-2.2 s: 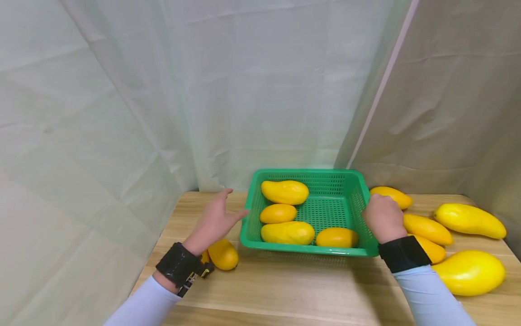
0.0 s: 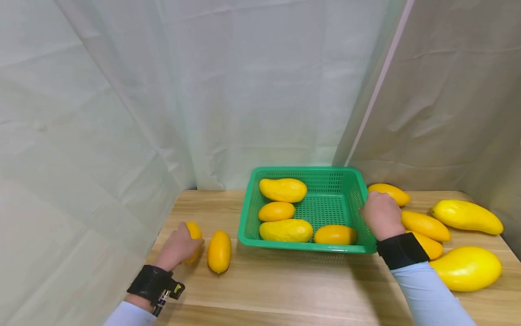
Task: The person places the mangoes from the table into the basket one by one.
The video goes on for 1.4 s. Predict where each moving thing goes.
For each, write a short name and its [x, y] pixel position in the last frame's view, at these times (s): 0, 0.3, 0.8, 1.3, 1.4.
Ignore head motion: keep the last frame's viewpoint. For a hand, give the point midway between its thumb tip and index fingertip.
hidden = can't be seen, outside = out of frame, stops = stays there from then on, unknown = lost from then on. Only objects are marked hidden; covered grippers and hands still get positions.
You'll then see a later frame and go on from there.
small orange-yellow mango: [193, 241] [200, 215] [233, 192] [284, 182] hidden
left hand: [182, 235] [188, 214] [224, 191] [274, 184] unknown

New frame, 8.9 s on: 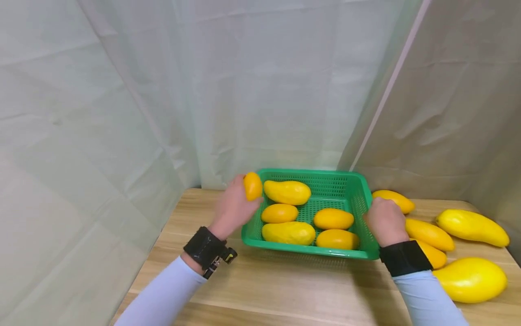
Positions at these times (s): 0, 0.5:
small orange-yellow mango: [252, 187] [303, 176]
left hand: [244, 188] [295, 175]

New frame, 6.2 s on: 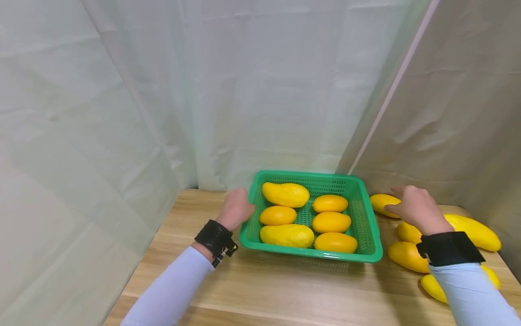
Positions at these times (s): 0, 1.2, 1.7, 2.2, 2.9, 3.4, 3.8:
small orange-yellow mango: [387, 205] [382, 202] [381, 207] [383, 203] [388, 182] [348, 180] [333, 185]
right hand: [378, 201] [373, 206] [372, 210] [377, 206] [383, 184] [343, 180] [327, 184]

